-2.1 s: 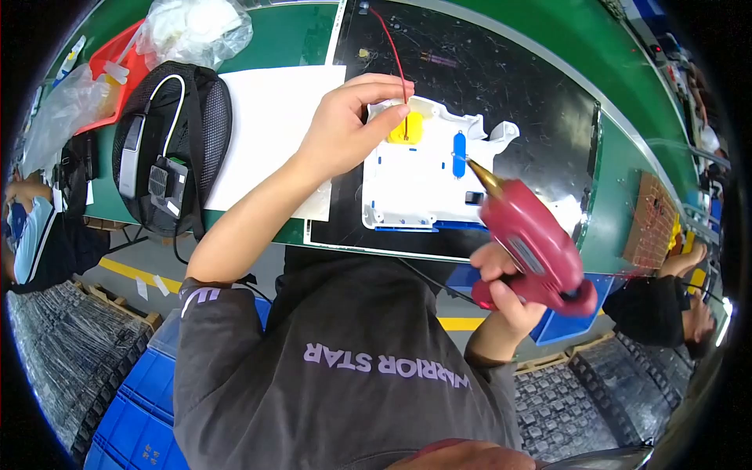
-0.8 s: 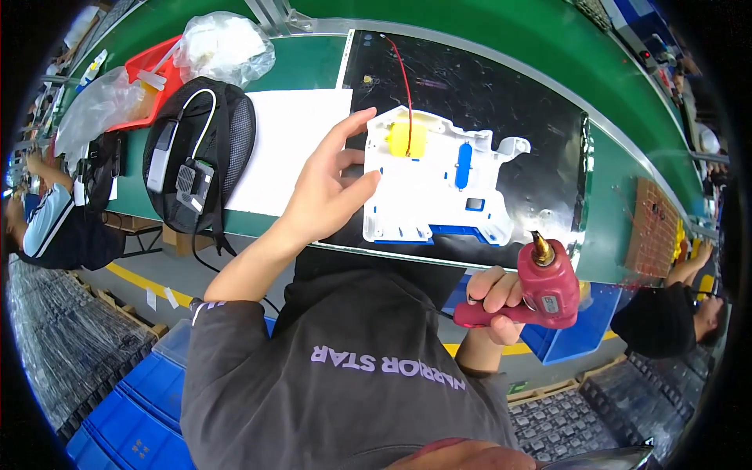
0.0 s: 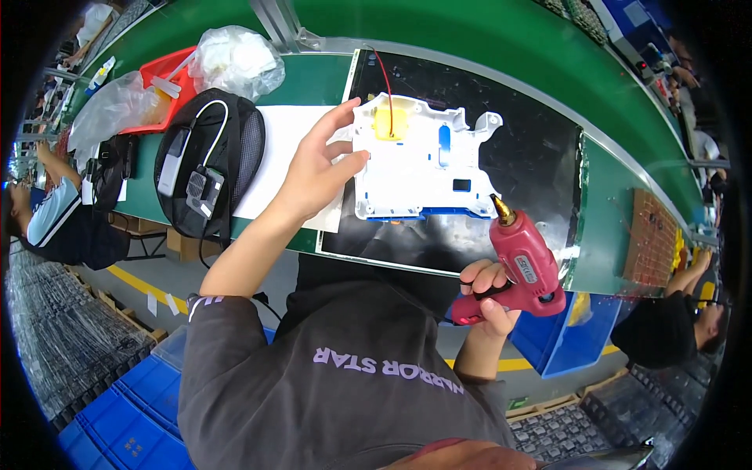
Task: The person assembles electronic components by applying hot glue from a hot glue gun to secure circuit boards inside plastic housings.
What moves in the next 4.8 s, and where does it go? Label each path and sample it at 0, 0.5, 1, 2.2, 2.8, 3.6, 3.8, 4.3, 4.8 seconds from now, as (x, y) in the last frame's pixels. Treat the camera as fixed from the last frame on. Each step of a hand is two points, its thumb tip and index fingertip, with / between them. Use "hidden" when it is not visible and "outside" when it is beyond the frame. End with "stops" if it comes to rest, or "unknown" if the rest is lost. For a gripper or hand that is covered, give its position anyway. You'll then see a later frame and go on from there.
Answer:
pink hot glue gun: (523, 261) (510, 245) (491, 217) (478, 216) stops
white and blue plastic housing with red wire: (423, 161) (425, 122) (418, 25) outside stops
left hand: (368, 158)/(359, 103) (367, 123)/(356, 74) (373, 16)/(367, 4) (403, 160)/(409, 122) (398, 197)/(399, 162) (396, 287)/(400, 284) (389, 315)/(389, 311) (369, 256)/(370, 254) (424, 187)/(428, 173)
right hand: (485, 305)/(499, 278) (479, 291)/(489, 264) (465, 267)/(474, 243) (455, 263)/(460, 240) (451, 268)/(459, 244) stops

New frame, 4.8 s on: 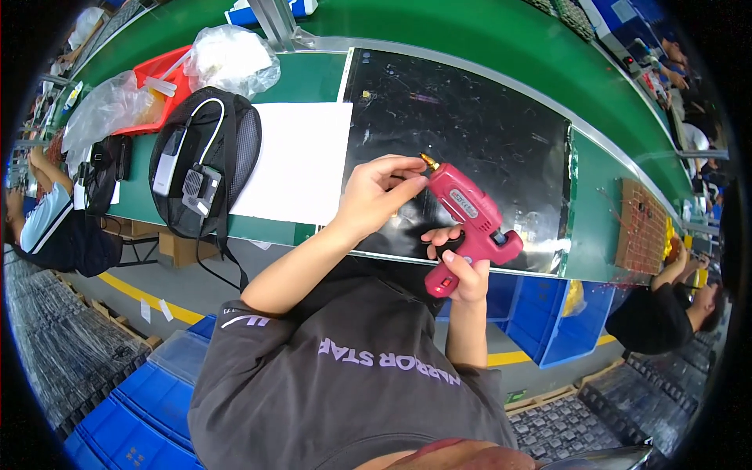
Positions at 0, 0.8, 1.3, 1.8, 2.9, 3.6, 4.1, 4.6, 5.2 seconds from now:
pink hot glue gun: (469, 209) (469, 208) (468, 206) (465, 205) (464, 206) (464, 206) (464, 201) (458, 205) (449, 207)
left hand: (419, 180)/(423, 167) (407, 226)/(410, 225) (418, 347)/(415, 348) (385, 368)/(387, 367) (398, 230)/(403, 218) (420, 301)/(420, 300) (380, 332)/(381, 328) (299, 254)/(291, 263) (288, 254)/(285, 251)
right hand: (446, 257)/(452, 232) (447, 256)/(454, 231) (445, 254)/(452, 230) (443, 253)/(449, 228) (442, 253)/(449, 230) (443, 255)/(450, 231) (443, 250)/(448, 226) (436, 251)/(443, 229) (427, 245)/(431, 225)

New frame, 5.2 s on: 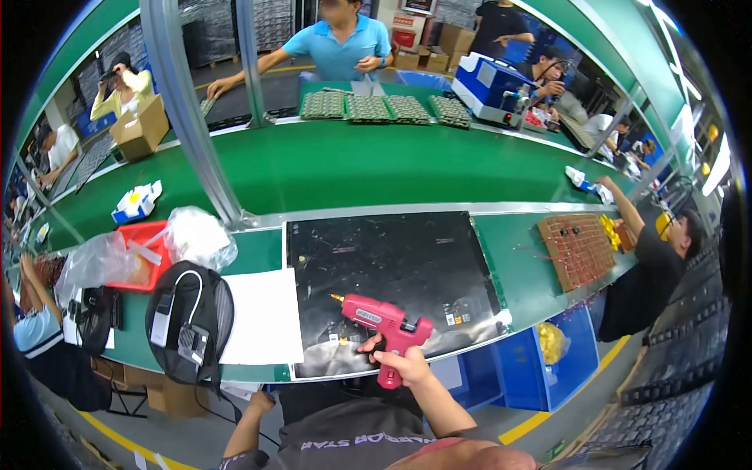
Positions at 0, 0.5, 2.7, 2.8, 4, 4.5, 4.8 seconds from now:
pink hot glue gun: (383, 322) (384, 318) (377, 307) (376, 307) (352, 322) (358, 318) (368, 311)
left hand: (275, 403)/(271, 402) (285, 398)/(280, 395) (290, 395)/(278, 386) (291, 398)/(278, 388) (325, 411)/(330, 396) (290, 398)/(282, 387) (289, 393)/(285, 392)
right hand: (376, 355)/(374, 340) (376, 353)/(373, 336) (374, 345)/(371, 324) (373, 345)/(369, 323) (343, 354)/(345, 340) (352, 354)/(348, 335) (365, 346)/(362, 324)

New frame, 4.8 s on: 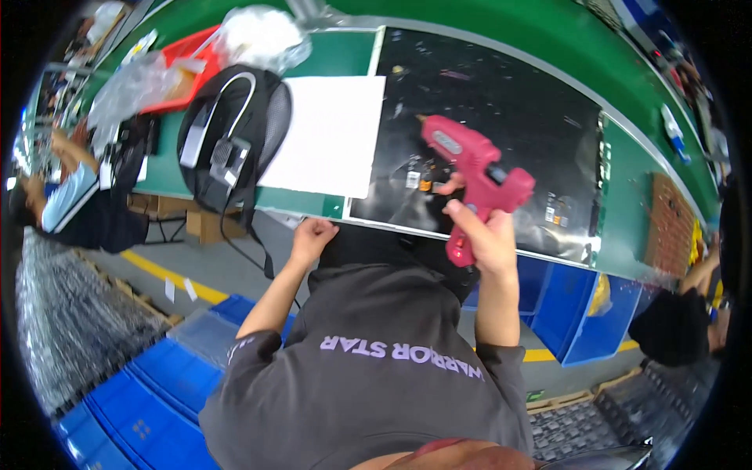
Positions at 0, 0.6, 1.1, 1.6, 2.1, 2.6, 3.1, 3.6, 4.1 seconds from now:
left hand: (334, 230)/(329, 228) (313, 240)/(311, 239) (314, 233)/(318, 226) (327, 242)/(326, 237) (288, 223)/(288, 217) (348, 228)/(337, 210) (295, 236)/(296, 239) (309, 226)/(314, 224) (314, 225)/(317, 223)

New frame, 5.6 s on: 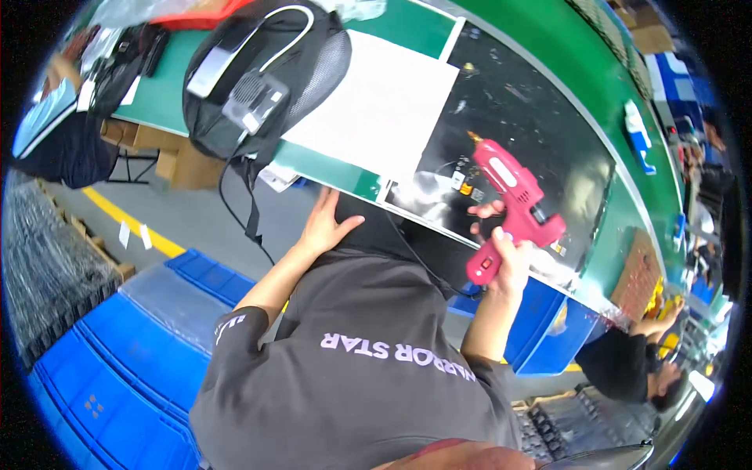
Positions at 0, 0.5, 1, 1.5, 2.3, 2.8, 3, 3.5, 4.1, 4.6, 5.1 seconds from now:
pink hot glue gun: (512, 188) (516, 193) (528, 188) (520, 175) (518, 179) (570, 227) (565, 222) (546, 203) (525, 191) stops
white and blue plastic housing with red wire: (638, 135) (638, 135) (638, 135) (638, 122) (641, 97) (532, 123) (508, 154) (492, 166) stops
left hand: (355, 213)/(339, 185) (336, 206)/(330, 189) (394, 263)/(429, 233) (611, 109)/(614, 103) (612, 88)/(616, 74) (477, 151)/(486, 138) (457, 194)/(468, 181) (486, 125)/(487, 110) (493, 133)/(491, 127) stops
right hand: (495, 230)/(496, 202) (492, 236)/(499, 206) (499, 224)/(507, 198) (491, 205)/(501, 185) (490, 208)/(499, 190) (531, 263)/(546, 239) (530, 263)/(543, 236) (522, 251)/(533, 223) (512, 239)/(518, 218) stops

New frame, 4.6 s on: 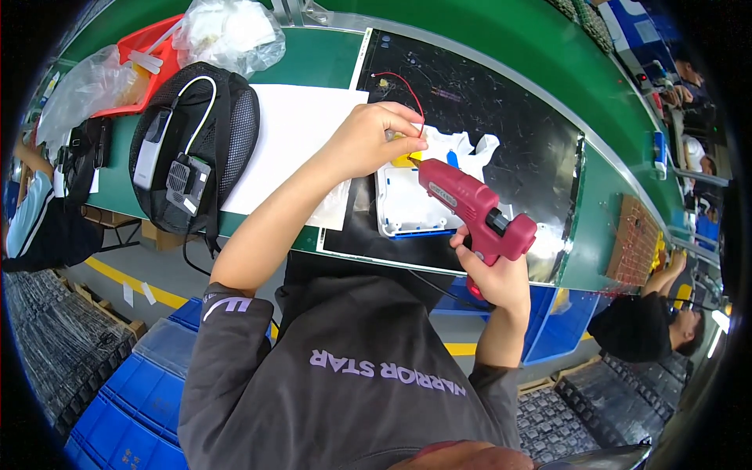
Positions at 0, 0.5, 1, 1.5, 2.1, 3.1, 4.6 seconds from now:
pink hot glue gun: (466, 200) (468, 201) (471, 201) (473, 203) (476, 202) (476, 213) (473, 220)
right hand: (463, 250)/(463, 230) (461, 252)/(464, 234) (463, 252)/(466, 237) (469, 254)/(469, 234) (471, 255)/(473, 234) (469, 264)/(473, 244) (464, 270)/(468, 255)

